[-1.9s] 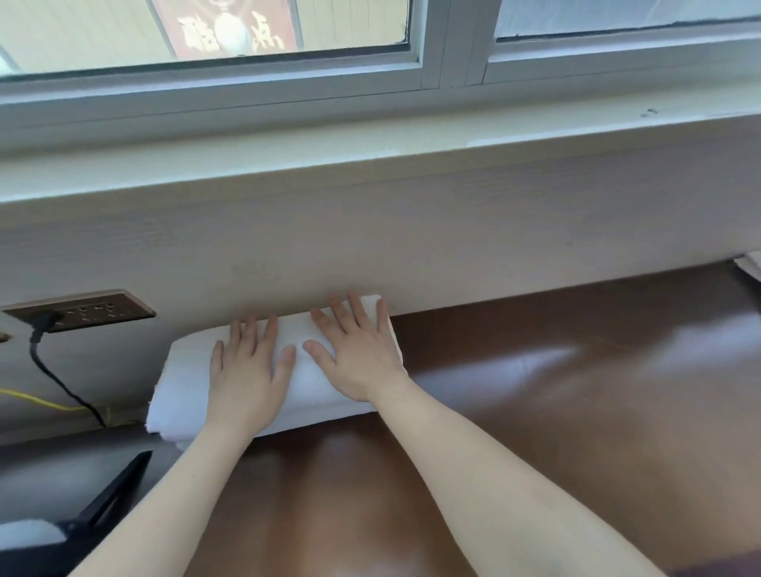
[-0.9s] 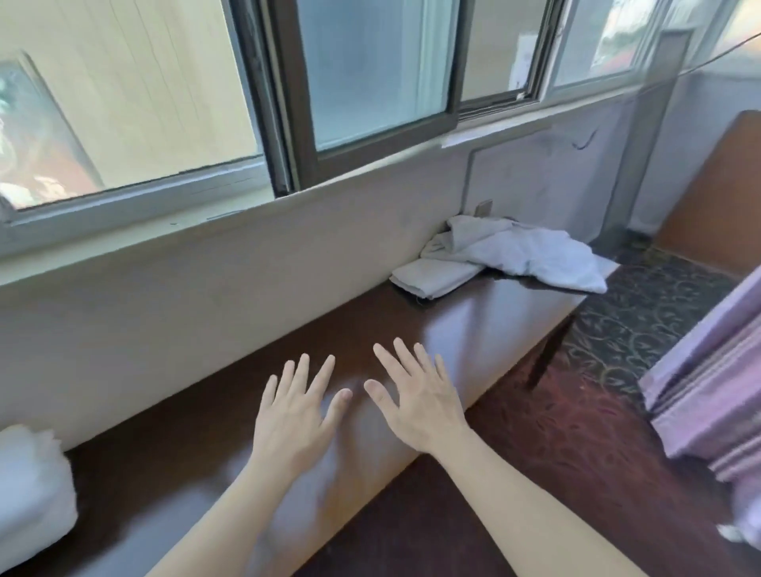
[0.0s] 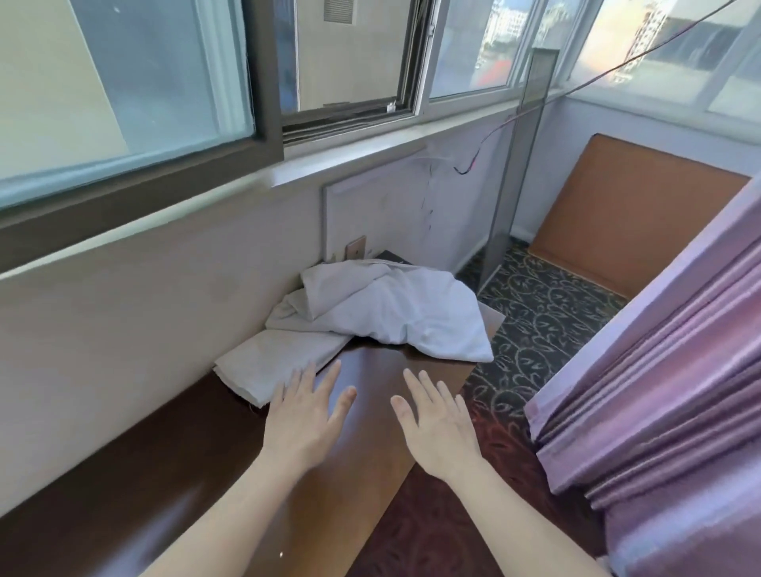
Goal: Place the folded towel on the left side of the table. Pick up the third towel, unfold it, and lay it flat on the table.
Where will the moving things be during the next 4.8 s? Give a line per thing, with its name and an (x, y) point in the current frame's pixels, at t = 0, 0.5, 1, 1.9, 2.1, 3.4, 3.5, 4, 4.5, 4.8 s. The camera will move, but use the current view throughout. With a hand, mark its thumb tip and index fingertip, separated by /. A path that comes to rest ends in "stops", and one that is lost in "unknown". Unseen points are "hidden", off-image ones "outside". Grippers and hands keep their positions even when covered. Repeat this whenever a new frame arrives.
white towel with frayed edges: (410, 309) (410, 309) (423, 307) (400, 277) (389, 254) outside outside outside outside outside
left hand: (350, 388)/(335, 355) (390, 309)/(364, 302) (384, 299)/(364, 291) (395, 235)/(368, 250) (397, 214)/(358, 240) unknown
right hand: (399, 397)/(408, 366) (412, 313)/(405, 304) (397, 299)/(408, 304) (419, 229)/(420, 246) (416, 194)/(422, 212) outside outside outside outside outside/(128, 564)

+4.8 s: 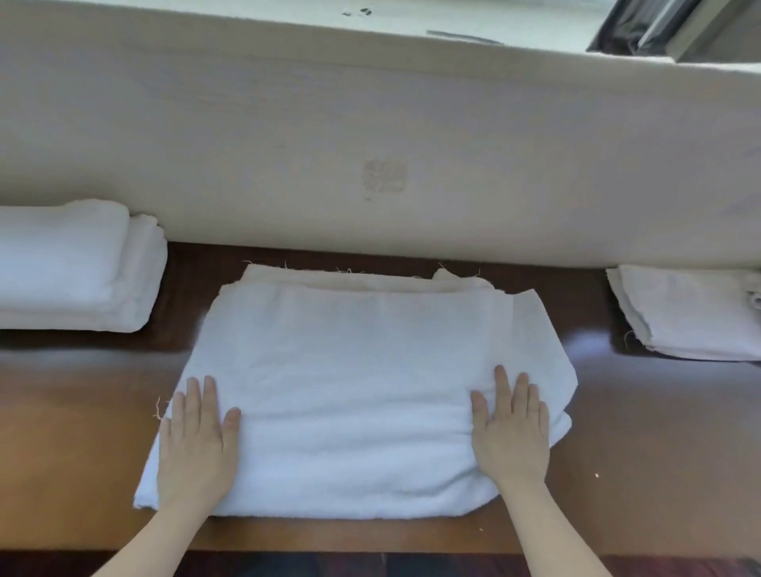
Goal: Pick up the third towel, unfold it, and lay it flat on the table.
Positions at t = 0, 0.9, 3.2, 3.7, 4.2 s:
white towel with frayed edges: (363, 393) (374, 407) hidden (381, 404) (397, 398)
left hand: (225, 408)/(202, 383) (213, 366)/(203, 400) unknown
right hand: (479, 395)/(504, 367) (617, 343)/(602, 340) unknown

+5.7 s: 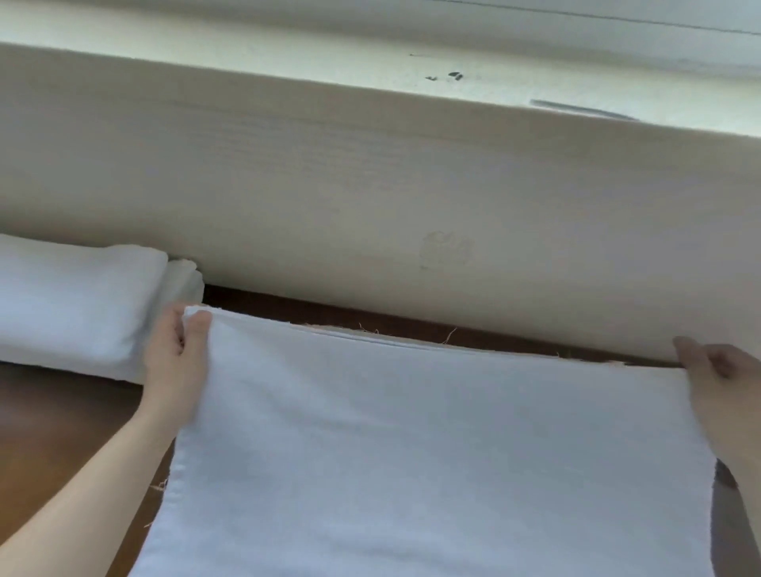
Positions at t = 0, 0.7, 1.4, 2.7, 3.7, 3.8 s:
white towel with frayed edges: (440, 464) (424, 454) (410, 453) (413, 483) (435, 485) (438, 483)
left hand: (205, 311)/(211, 321) (243, 312)/(232, 307) (299, 363)/(287, 327) (301, 513)/(287, 455) (571, 458)/(552, 400) (583, 440)/(561, 386)
right hand: (682, 332)/(677, 362) (653, 344)/(657, 360) (433, 393)/(446, 359) (424, 484)/(439, 434) (625, 417)/(644, 386) (622, 413)/(645, 385)

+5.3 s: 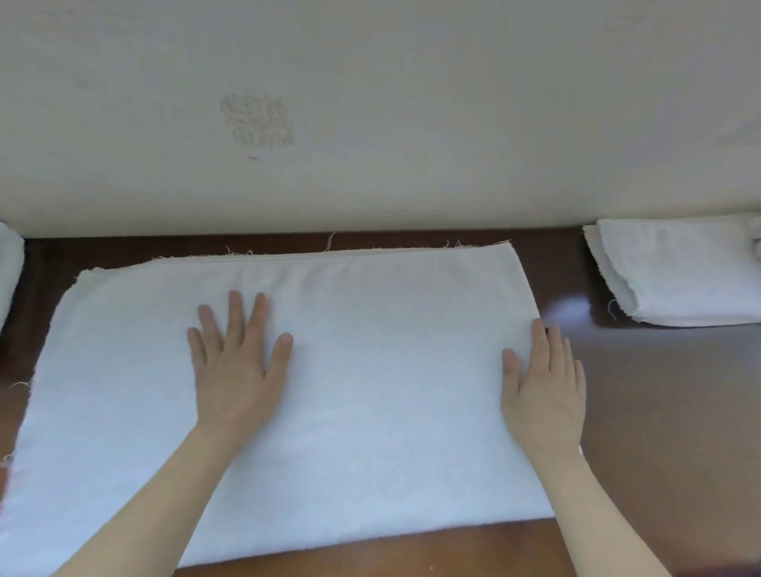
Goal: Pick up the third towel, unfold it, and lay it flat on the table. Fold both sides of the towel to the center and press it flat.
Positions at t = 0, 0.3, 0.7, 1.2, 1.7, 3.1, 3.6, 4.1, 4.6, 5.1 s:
white towel with frayed edges: (297, 399) (308, 387) (373, 366) (352, 375) (186, 433) (135, 413) (107, 418) (110, 413) (144, 405) (160, 404)
left hand: (280, 335)/(256, 296) (510, 337)/(501, 289) (587, 343)/(551, 339) (579, 351)/(512, 321) (326, 328)/(274, 311) (82, 348)/(63, 351) (64, 351)/(91, 317) (46, 344)/(78, 294) (39, 447)/(39, 393) (51, 446)/(44, 395)
right hand: (512, 352)/(540, 327) (541, 400)/(569, 381) (582, 403)/(570, 430) (572, 407)/(549, 449) (272, 430)/(280, 499) outside outside outside (176, 394)/(215, 344) (213, 400)/(239, 348)

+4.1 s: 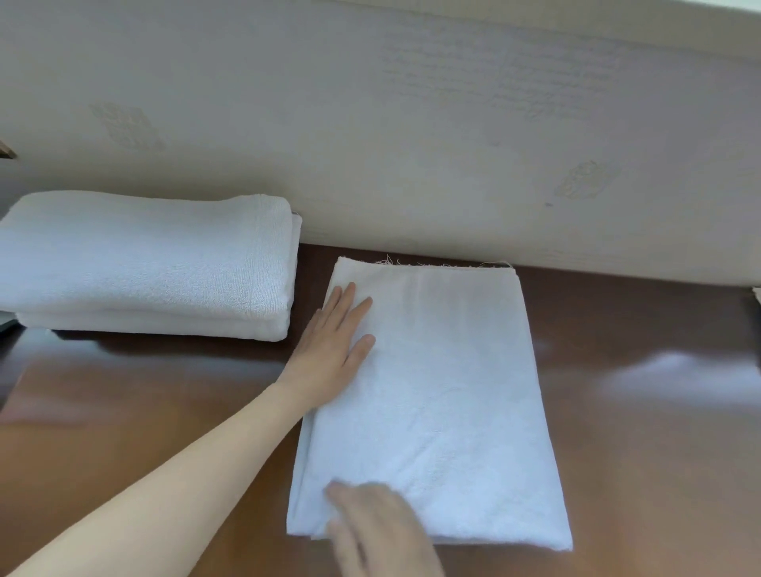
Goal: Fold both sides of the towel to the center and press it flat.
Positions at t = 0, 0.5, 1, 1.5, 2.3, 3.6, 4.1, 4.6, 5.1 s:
white towel with frayed edges: (430, 399) (430, 396) (444, 398) (438, 400) (436, 408) (448, 417) (438, 425) (439, 425) (452, 427)
left hand: (368, 334)/(365, 296) (354, 421)/(338, 375) (368, 422)/(346, 377) (328, 454)/(313, 463) (341, 468)/(329, 507) (371, 489)/(355, 481) (342, 433)/(322, 426) (349, 346)/(325, 346) (359, 328)/(347, 335)
right hand: (333, 512)/(342, 500) (462, 391)/(474, 352) (493, 400)/(496, 358) (520, 463)/(535, 422) (560, 470)/(557, 484) (554, 498)/(567, 467) (534, 434)/(551, 421) (532, 382)/(542, 399) (541, 339)/(550, 344)

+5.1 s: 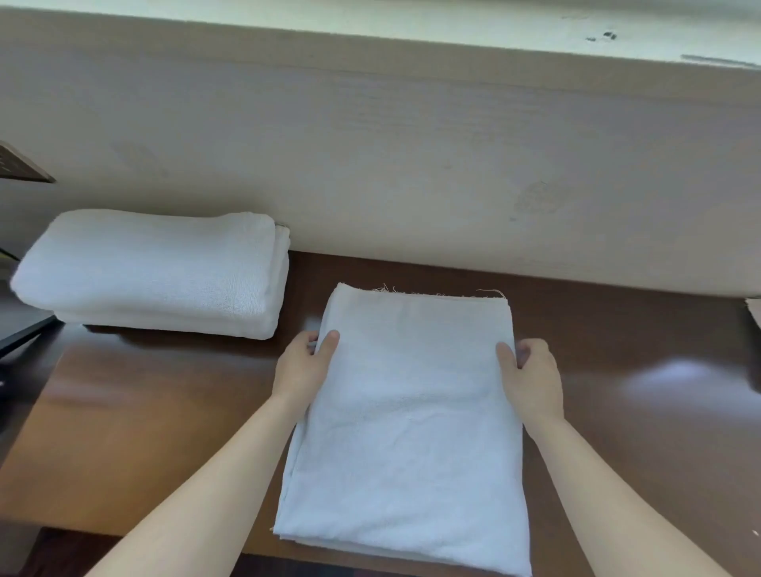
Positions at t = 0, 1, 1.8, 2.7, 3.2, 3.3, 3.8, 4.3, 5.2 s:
white towel with frayed edges: (414, 422) (415, 418) (409, 423) (408, 428) (410, 425) (409, 426) (407, 432) (411, 432) (430, 347)
left hand: (333, 330)/(325, 336) (320, 383)/(315, 431) (317, 469)/(299, 477) (317, 418)/(303, 432) (315, 496)/(290, 495) (306, 491)/(276, 481) (335, 485)/(316, 513) (327, 441)/(311, 405) (308, 270)/(353, 313)
right hand: (505, 345)/(515, 350) (497, 390)/(522, 385) (523, 494)/(518, 492) (521, 483)/(516, 493) (515, 481)/(520, 488) (517, 486)/(526, 494) (512, 494)/(538, 486) (546, 445)/(557, 438) (567, 272)/(527, 295)

